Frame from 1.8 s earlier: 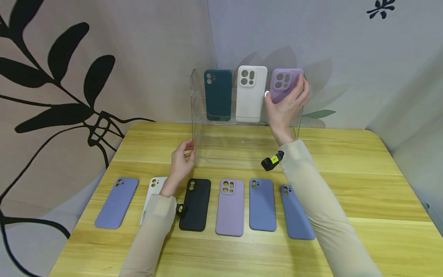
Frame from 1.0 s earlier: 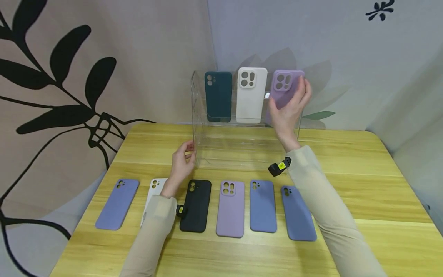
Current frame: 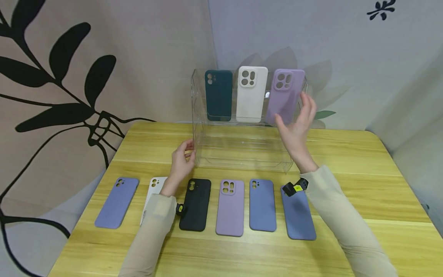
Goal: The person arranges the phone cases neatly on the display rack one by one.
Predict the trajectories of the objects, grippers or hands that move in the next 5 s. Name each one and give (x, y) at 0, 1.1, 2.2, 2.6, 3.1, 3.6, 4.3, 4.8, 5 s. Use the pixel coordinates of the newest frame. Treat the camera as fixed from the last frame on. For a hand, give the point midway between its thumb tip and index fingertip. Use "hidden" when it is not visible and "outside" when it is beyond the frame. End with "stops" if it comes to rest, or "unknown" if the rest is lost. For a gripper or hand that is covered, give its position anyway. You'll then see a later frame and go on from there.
periwinkle blue phone case: (298, 212) (298, 212) (298, 212) (298, 212) (297, 212) (298, 213) (298, 207) (295, 200) (293, 198)
right hand: (285, 103) (290, 143) (291, 188) (290, 192) (288, 192) (289, 191) (290, 186) (287, 179) (286, 176)

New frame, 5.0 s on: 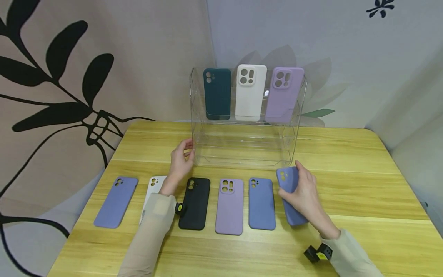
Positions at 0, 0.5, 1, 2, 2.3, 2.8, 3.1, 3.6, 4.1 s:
periwinkle blue phone case: (292, 196) (285, 189) (271, 179) (241, 158) (232, 151) (219, 136) (216, 121) (216, 115) (216, 121)
right hand: (285, 175) (277, 167) (263, 160) (233, 140) (224, 134) (212, 121) (210, 107) (212, 100) (210, 106)

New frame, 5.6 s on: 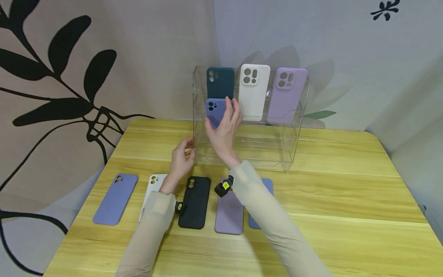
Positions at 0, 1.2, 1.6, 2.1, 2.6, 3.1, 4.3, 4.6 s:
right hand: (213, 108) (228, 129) (236, 135) (242, 147) (247, 162) (249, 173) (251, 182) (251, 183)

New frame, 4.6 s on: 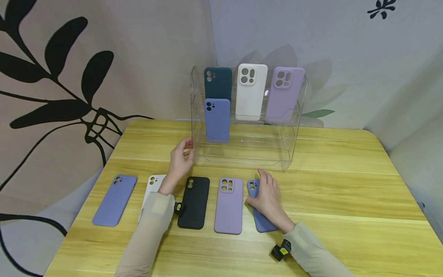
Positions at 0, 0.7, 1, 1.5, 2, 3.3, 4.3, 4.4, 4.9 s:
periwinkle blue phone case: (262, 205) (261, 201) (262, 200) (261, 195) (261, 183) (250, 116) (247, 118) stops
right hand: (250, 183) (249, 182) (249, 182) (249, 176) (251, 164) (243, 98) (239, 103) (239, 105) (239, 107)

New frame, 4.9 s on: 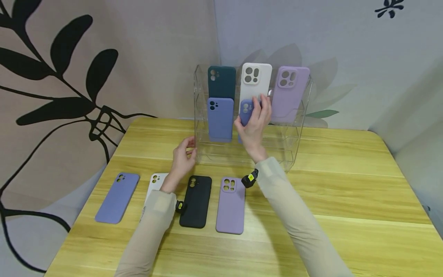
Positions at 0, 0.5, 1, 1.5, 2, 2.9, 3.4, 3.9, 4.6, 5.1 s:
left hand: (192, 143) (192, 143) (192, 143) (192, 143) (192, 143) (189, 145) (161, 151) (132, 166) (124, 180) (123, 182)
right hand: (242, 107) (248, 111) (278, 116) (301, 121) (296, 127) (293, 135) stops

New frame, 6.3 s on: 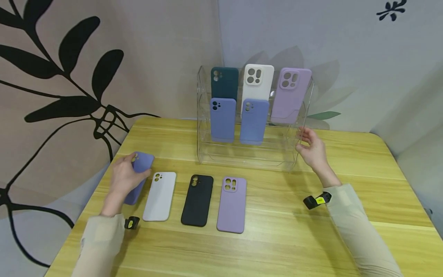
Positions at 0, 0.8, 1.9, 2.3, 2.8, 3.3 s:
periwinkle blue phone case: (136, 178) (160, 164) (207, 144) (227, 138) (261, 125) (284, 114)
left hand: (137, 162) (162, 149) (208, 129) (227, 123) (260, 108) (281, 96)

